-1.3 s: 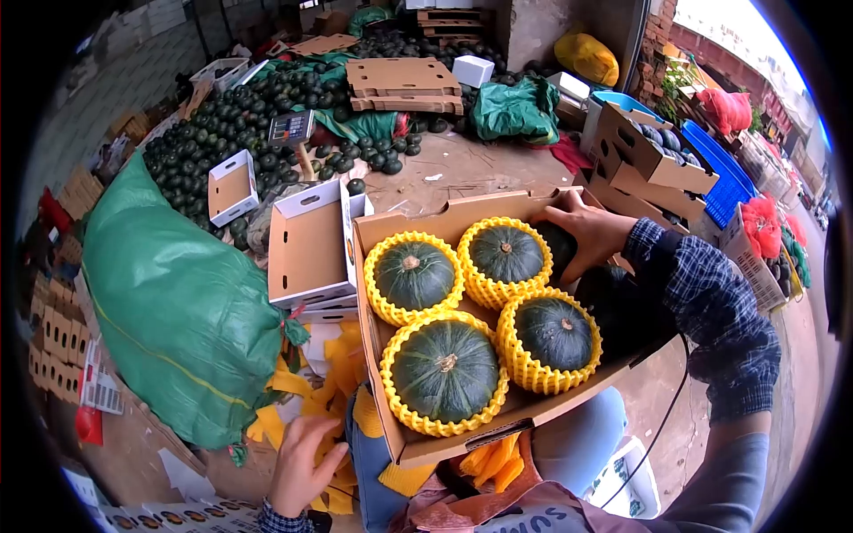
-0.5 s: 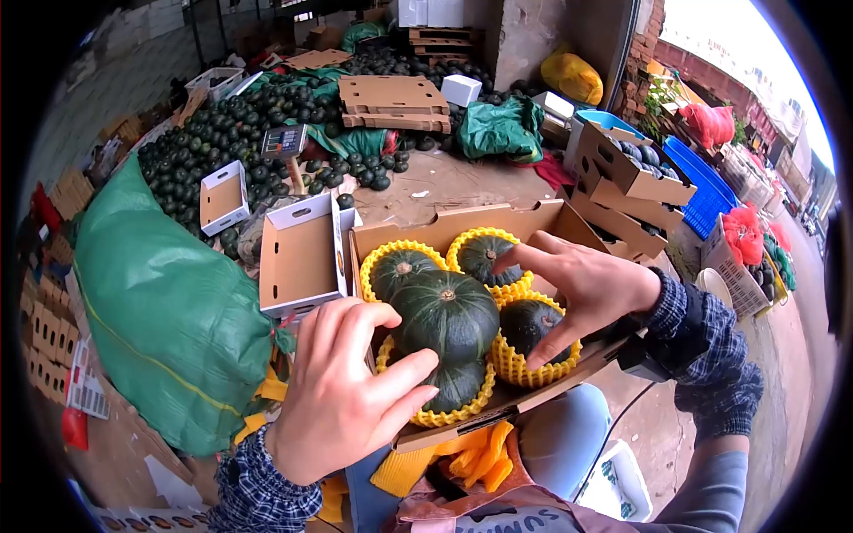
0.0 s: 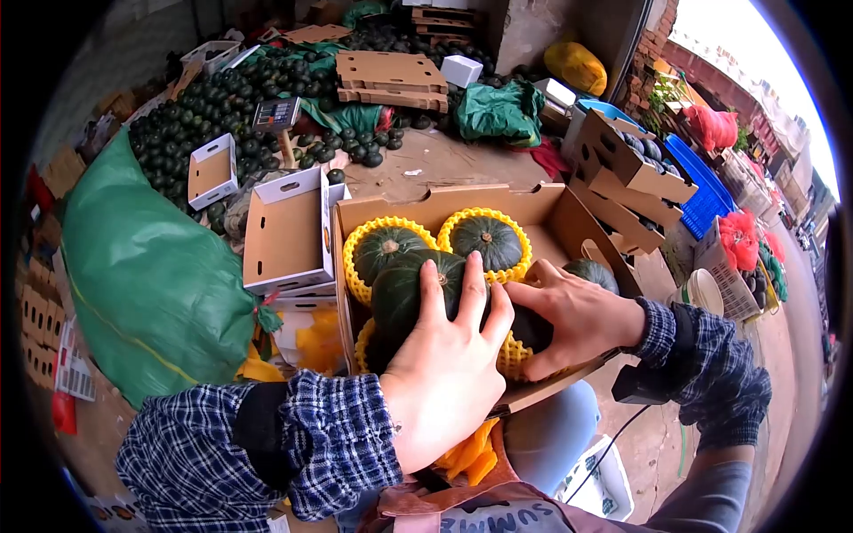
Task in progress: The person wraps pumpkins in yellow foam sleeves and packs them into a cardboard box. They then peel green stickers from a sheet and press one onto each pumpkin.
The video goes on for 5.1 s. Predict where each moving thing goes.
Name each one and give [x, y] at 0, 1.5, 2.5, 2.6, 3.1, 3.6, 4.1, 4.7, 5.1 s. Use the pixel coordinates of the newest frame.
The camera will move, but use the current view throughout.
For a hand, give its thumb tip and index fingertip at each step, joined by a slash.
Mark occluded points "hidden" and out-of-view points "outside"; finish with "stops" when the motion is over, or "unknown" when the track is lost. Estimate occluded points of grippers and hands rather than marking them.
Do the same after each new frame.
dark green pumpkin: [418, 296] [462, 316] [462, 316] [462, 316] [462, 316] [466, 345] [449, 340] [673, 257] [566, 209]
yellow foam net sleeve: hidden [348, 518] outside [499, 453] [441, 338] [466, 357] [451, 349] [656, 258] [554, 208]
left hand: [473, 381]/[457, 367] outside/[330, 511] [259, 481]/[362, 428] [371, 425]/[390, 408] [390, 270]/[380, 270] [453, 366]/[434, 282] [435, 402]/[393, 288] [813, 327]/[629, 150] [537, 273]/[531, 254]
right hand: [526, 369]/[494, 290] [406, 519]/[384, 493] outside [642, 420]/[556, 432] [478, 274]/[493, 257] [511, 339]/[490, 287] [506, 353]/[483, 293] [634, 287]/[577, 181] [561, 244]/[562, 165]

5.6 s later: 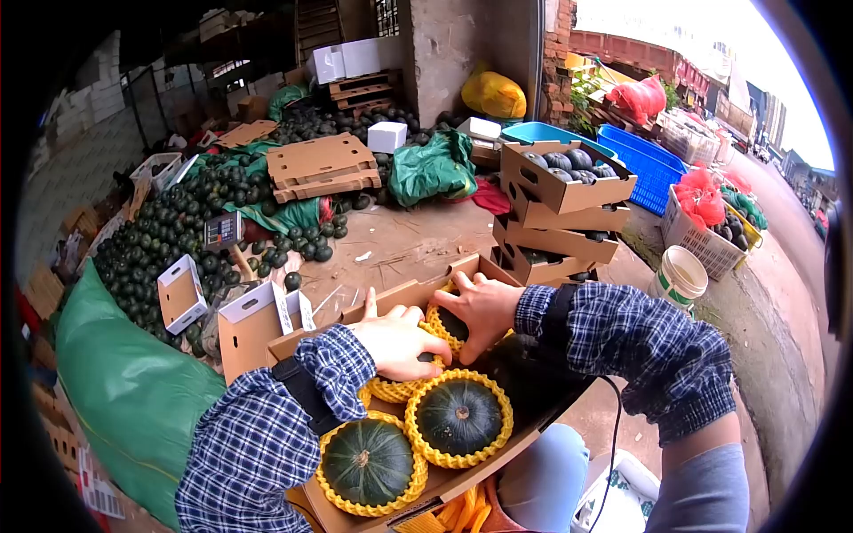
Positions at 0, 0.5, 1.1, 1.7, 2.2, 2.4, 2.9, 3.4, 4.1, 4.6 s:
dark green pumpkin: [456, 317] [475, 322] stops
dark green pumpkin: [517, 366] [517, 366] [508, 380] [368, 405] [390, 393] stops
yellow foam net sleeve: [449, 322] [476, 329] [475, 321] stops
yellow foam net sleeve: hidden hidden outside outside outside outside outside outside outside [407, 398]
left hand: [438, 374]/[443, 357] [258, 472]/[252, 422] outside outside/[383, 525] outside outside outside outside outside [359, 368]/[363, 372]
right hand: [468, 360]/[436, 295] [472, 361]/[439, 295] [524, 412]/[485, 356] [392, 440]/[325, 370] outside outside outside outside outside [431, 350]/[444, 347]

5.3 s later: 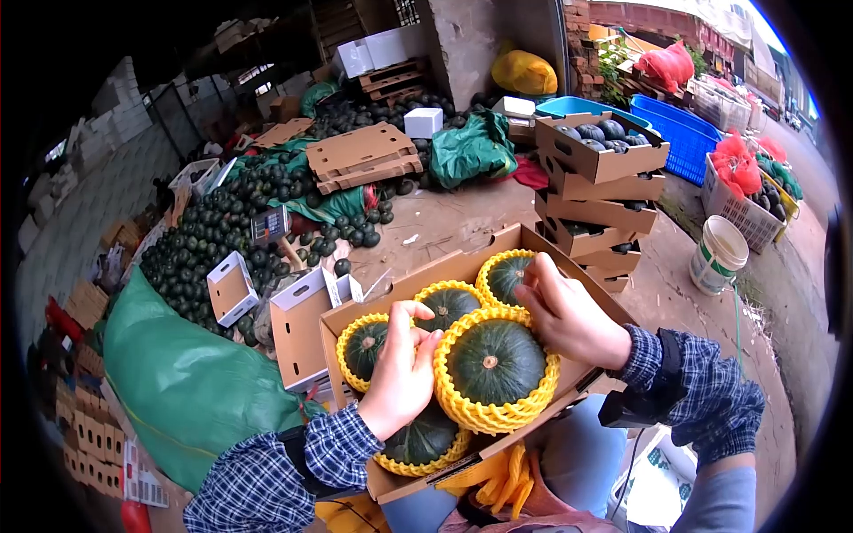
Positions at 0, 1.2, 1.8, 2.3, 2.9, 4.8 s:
dark green pumpkin: [494, 364] [505, 364] [508, 362] [529, 334] [569, 327] [564, 330]
yellow foam net sleeve: [496, 370] [503, 369] [507, 369] [531, 348] [573, 339] [560, 337]
left hand: [435, 335]/[425, 315] [486, 416]/[468, 325] [497, 386]/[476, 320] [464, 393]/[435, 288] [525, 412]/[539, 391] unknown
right hand: [520, 291]/[530, 280] [517, 389]/[517, 320] [543, 439]/[517, 394] [537, 377]/[486, 302] [580, 359]/[524, 317] unknown

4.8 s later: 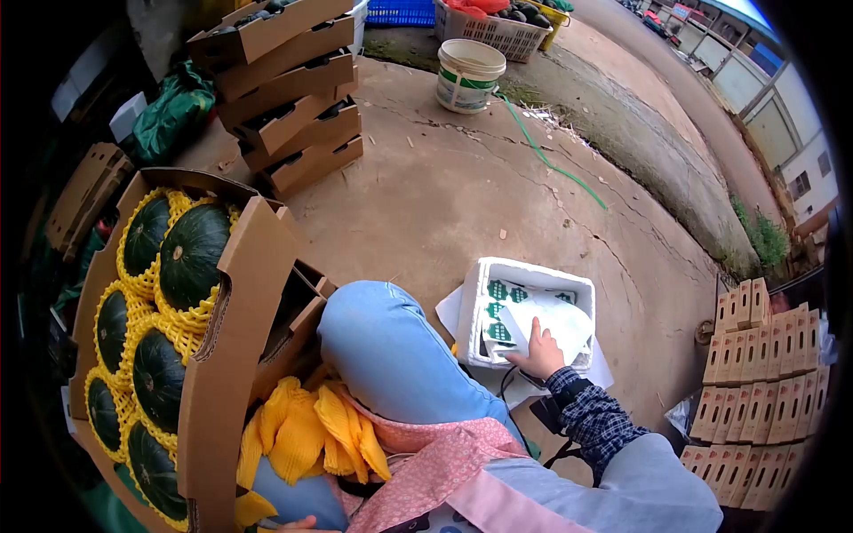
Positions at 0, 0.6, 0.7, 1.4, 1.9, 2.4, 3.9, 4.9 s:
white sticker sheet: hidden [483, 443] [492, 444] [366, 402] [409, 532] outside outside outside
green sticker: hidden hidden hidden [508, 424] [591, 416] [109, 455] [145, 385] [145, 385]
green sticker: hidden hidden hidden [414, 457] [412, 513] outside outside [147, 472]
green sticker: hidden hidden hidden [330, 510] outside outside outside outside
green sticker: hidden hidden hidden [504, 473] outside outside hidden outside
green sticker: hidden hidden hidden [437, 506] outside outside hidden outside

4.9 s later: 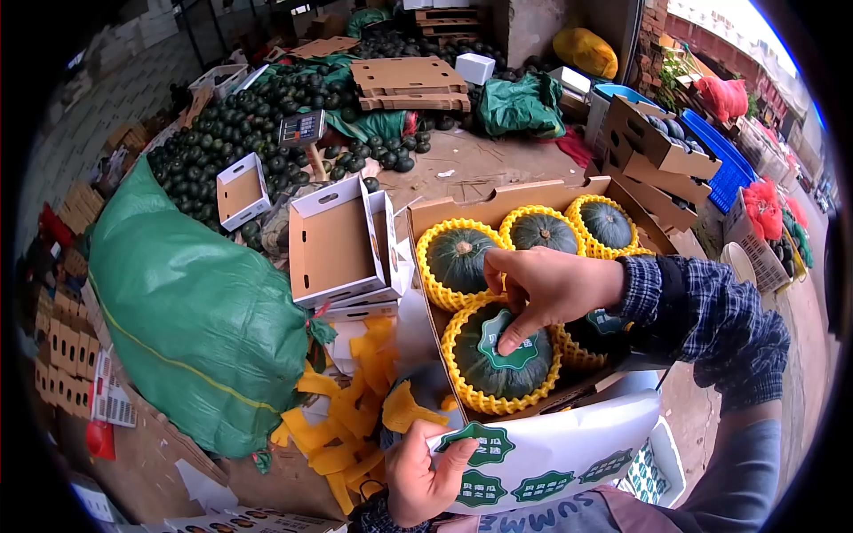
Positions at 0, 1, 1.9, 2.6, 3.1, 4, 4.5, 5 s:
white sticker sheet: [546, 456] [537, 460] [559, 467] [566, 462] [599, 490] [570, 435] [565, 437] [562, 451]
green sticker: [477, 444] [506, 474] [459, 256] [465, 248] stops
green sticker: [606, 466] [612, 470] [633, 498] [635, 459] [659, 447] [540, 232] stops
green sticker: [542, 486] [543, 494] [550, 506] [563, 493] [591, 484] [574, 439] [570, 438] [592, 441]
green sticker: [477, 489] [459, 512] [472, 512] outside outside [510, 436] [507, 437] [551, 466]
left hand: [468, 437]/[442, 438] [414, 421]/[427, 428] [420, 418]/[429, 436] [395, 467]/[403, 435] [460, 513]/[443, 499] [468, 434]/[461, 434] [460, 425]/[453, 429] [492, 462]/[488, 453]
right hand: [503, 343]/[506, 286] [522, 420]/[502, 405] [453, 275]/[462, 237] [650, 462]/[657, 434] [688, 421]/[688, 412] [543, 217]/[541, 188] [527, 238]/[542, 206] [626, 444]/[618, 411]

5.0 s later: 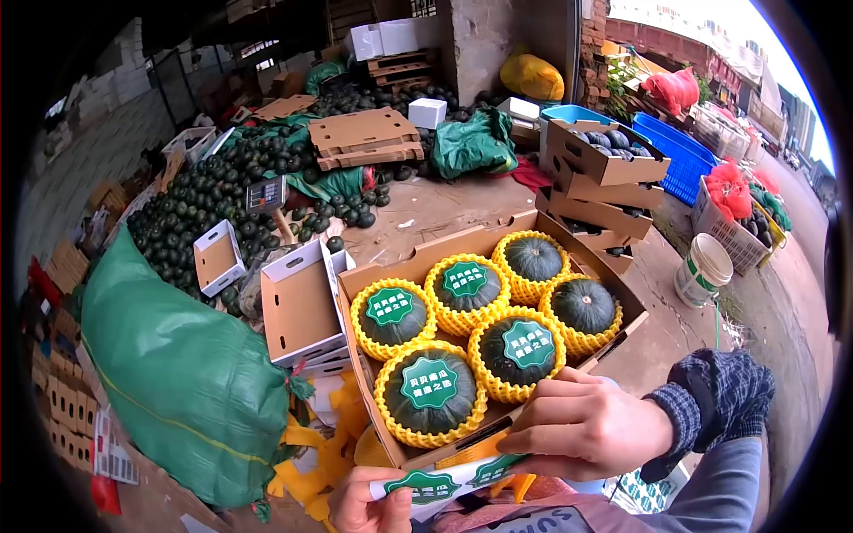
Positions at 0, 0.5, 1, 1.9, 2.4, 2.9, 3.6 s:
white sticker sheet: [460, 477] [520, 473] [520, 466] [539, 470] [536, 465] [498, 469] [601, 366]
green sticker: [496, 468] [607, 292] [589, 297] stops
green sticker: [422, 486] [459, 490] [473, 478] [623, 443] [537, 251] [537, 254] [370, 370]
left hand: [399, 485]/[397, 478] [425, 489]/[423, 484] [440, 484]/[436, 475] [475, 508]/[473, 487] [465, 519]/[449, 506] [458, 442]/[458, 411] [370, 503]/[349, 425]
right hand: [527, 470]/[510, 441] [621, 289]/[607, 253] [584, 292]/[584, 260] [601, 403]/[584, 407] [537, 248]/[525, 215] [527, 265]/[531, 252] [685, 305]/[670, 279]

